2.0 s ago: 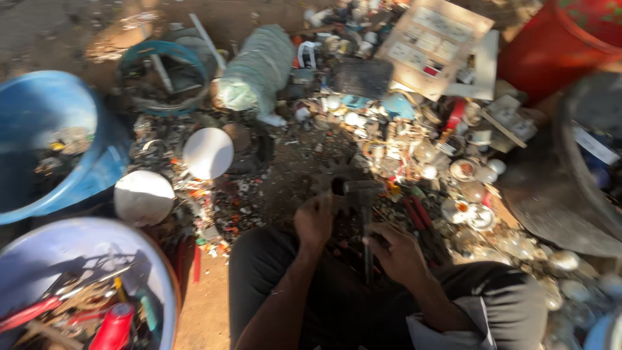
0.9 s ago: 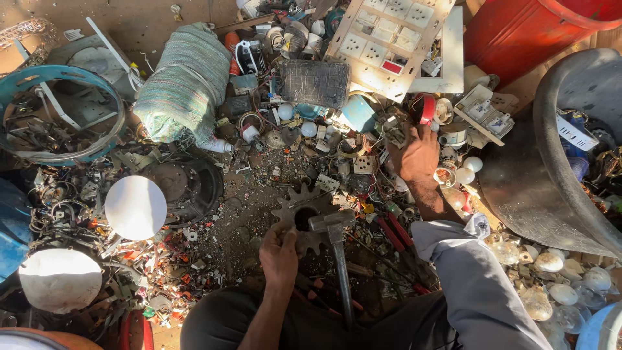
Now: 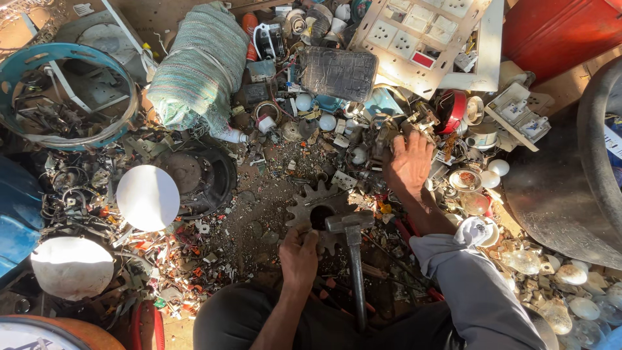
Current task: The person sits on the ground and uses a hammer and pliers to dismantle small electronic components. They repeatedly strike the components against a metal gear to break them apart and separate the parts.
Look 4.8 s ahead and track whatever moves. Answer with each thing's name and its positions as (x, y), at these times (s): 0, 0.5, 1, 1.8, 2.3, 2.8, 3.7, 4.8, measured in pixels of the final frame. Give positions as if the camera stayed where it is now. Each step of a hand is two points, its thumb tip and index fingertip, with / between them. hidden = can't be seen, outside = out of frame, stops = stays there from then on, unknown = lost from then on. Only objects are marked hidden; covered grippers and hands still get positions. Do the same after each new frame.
pliers with red and black handles: (340, 292) (340, 292) (340, 292) hidden hidden (376, 283) (338, 279) (345, 279)
small dark electrical component: hidden (305, 175) (321, 178) (303, 253) (296, 245) (293, 242) (300, 230) (315, 231)
left hand: (313, 233)/(310, 226) (314, 232)/(312, 225) (301, 222)/(308, 218) (298, 246)/(305, 238) (291, 242)/(299, 241) (298, 244)/(302, 238) (296, 237)/(300, 223) (318, 241)/(322, 229)
right hand: (386, 152)/(395, 140) (303, 182)/(313, 177) (319, 182)/(320, 184) (371, 288)/(365, 280) (363, 291)/(359, 280) (400, 290)/(400, 286) (348, 325)/(345, 312) (351, 318)/(351, 312)

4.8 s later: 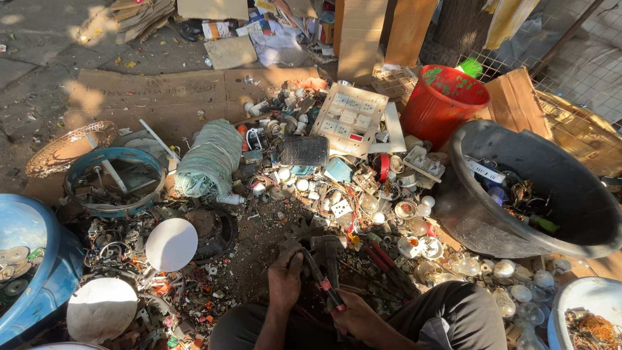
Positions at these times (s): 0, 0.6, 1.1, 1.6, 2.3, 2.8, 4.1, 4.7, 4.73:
pliers with red and black handles: (325, 283) (327, 292) (332, 291) (332, 291) (334, 289) (333, 292) (331, 316) stops
small dark electrical component: (296, 249) (300, 259) (302, 257) (287, 262) (301, 257) hidden hidden hidden hidden
left hand: (299, 255)/(302, 247) (300, 256)/(303, 261) (297, 253)/(310, 268) (263, 254)/(280, 250) (291, 254)/(295, 251) (230, 261)/(236, 253) (324, 284)/(313, 254) (289, 260)/(282, 252) (290, 260)/(283, 252)
right hand: (334, 317)/(334, 312) (335, 309)/(334, 303) (335, 300)/(333, 290) (339, 306)/(340, 298) (344, 325)/(334, 303) (344, 329)/(332, 296) (374, 267)/(367, 264) (381, 272)/(390, 269) (387, 275)/(399, 273)

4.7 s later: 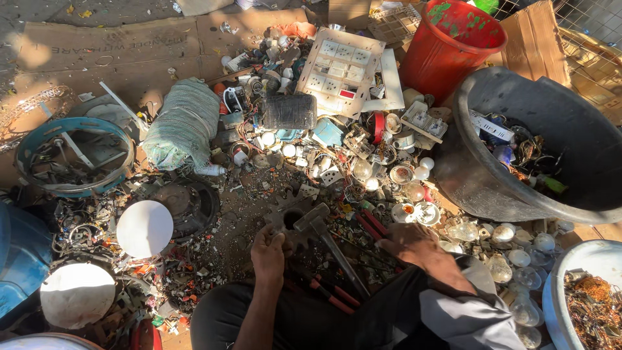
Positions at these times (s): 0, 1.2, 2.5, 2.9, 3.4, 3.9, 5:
metal hammer: (329, 241) (329, 241) (329, 241) (329, 241) (329, 241) (321, 236) (300, 244)
round ring-shaped socket part: (384, 155) (384, 155) (347, 150) (317, 232) (323, 249) (276, 235) (289, 240)
left hand: (279, 234)/(273, 225) (283, 237)/(275, 228) (280, 229)/(279, 223) (306, 227)/(311, 227) (291, 236)/(294, 235) (270, 230)/(279, 234) (284, 241)/(282, 249)
right hand: (383, 244)/(396, 240) (420, 282)/(435, 267) (365, 170)/(366, 168) (335, 226)/(329, 226) (339, 236)/(333, 237) (330, 249)/(338, 234) (317, 260)/(323, 260)

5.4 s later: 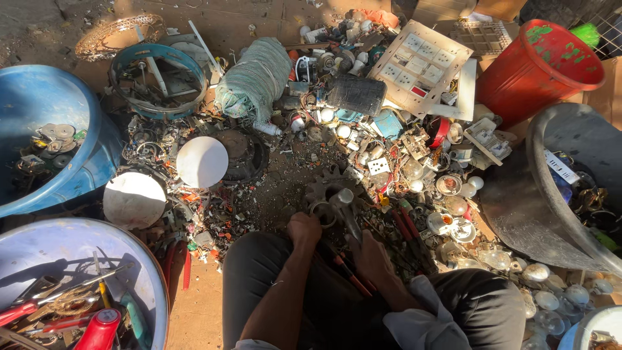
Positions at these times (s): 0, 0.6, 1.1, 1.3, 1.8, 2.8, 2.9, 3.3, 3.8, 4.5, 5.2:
metal hammer: (348, 216) (365, 218) (500, 264) (340, 213) (454, 238) (349, 203) (348, 208) (428, 211) (351, 203) (341, 213) (400, 229)
left hand: (312, 224)/(310, 225) (316, 217)/(311, 217) (313, 219)/(312, 217) (313, 221)/(313, 216) (315, 219)/(314, 214) (317, 211)/(312, 212) (319, 209)/(311, 209) (317, 207)/(310, 205) (313, 211)/(312, 204) (318, 213)/(313, 215) (320, 214)/(315, 219)
right hand: (353, 237)/(361, 239) (359, 240)/(368, 238) (421, 251)/(410, 234) (357, 232)/(362, 235) (406, 246)/(403, 230) (350, 229)/(358, 245) (352, 227)/(360, 244) (398, 244)/(394, 237) (358, 234)/(363, 240) (347, 236)/(355, 250) (372, 239)/(378, 220)

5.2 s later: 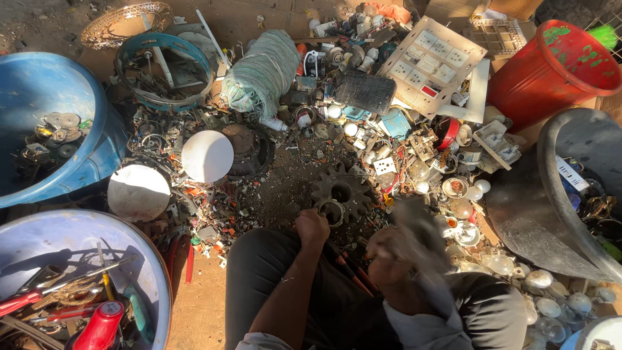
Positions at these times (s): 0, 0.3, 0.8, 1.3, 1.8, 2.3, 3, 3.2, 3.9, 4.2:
metal hammer: (416, 243) (358, 206) (357, 213) (395, 200) (367, 206) (401, 239) (529, 248) (477, 272) (521, 280) (360, 209)
left hand: (323, 215)/(317, 221) (321, 213)/(312, 212) (320, 211)/(317, 212) (317, 213)/(315, 208) (319, 210)/(316, 206) (322, 207)/(319, 205) (319, 214)/(317, 217) (321, 215)/(317, 216) (322, 209)/(318, 206) (320, 209)/(320, 204)
right hand: (379, 247)/(384, 227) (361, 234)/(363, 246) (364, 238)/(366, 237) (385, 237)/(375, 245) (369, 230)/(371, 243) (372, 246)/(375, 241) (443, 261)/(430, 241) (410, 254)/(410, 231) (417, 259)/(410, 240) (359, 238)/(363, 256)

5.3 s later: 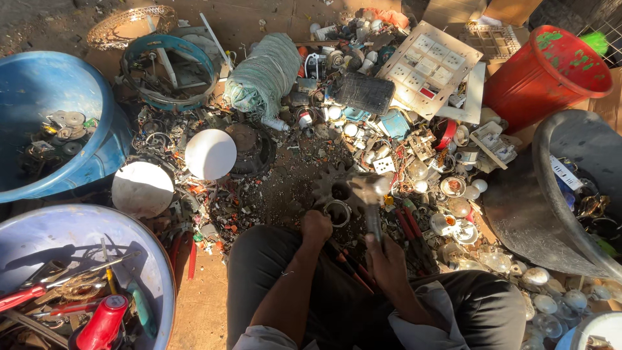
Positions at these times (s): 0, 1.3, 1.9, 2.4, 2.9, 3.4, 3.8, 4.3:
metal hammer: (371, 202) (451, 269) (385, 219) (389, 277) stops
round ring-shaped socket part: (337, 213) (338, 217) (335, 206) (355, 239) (341, 224) (341, 217) (345, 223) (344, 233)
left hand: (330, 216)/(319, 229) (324, 238)/(322, 238) (329, 213)/(324, 214) (348, 229)/(347, 224) (331, 220)/(328, 214) (327, 219)/(331, 214) (331, 220)/(334, 217) (336, 225)/(338, 224)
right hand: (371, 237)/(371, 253) (396, 256)/(395, 231) (369, 237)/(371, 250) (369, 229)/(365, 227) (380, 225)/(375, 227) (379, 226)/(376, 217) (347, 243)/(345, 248) (351, 246)/(345, 243)

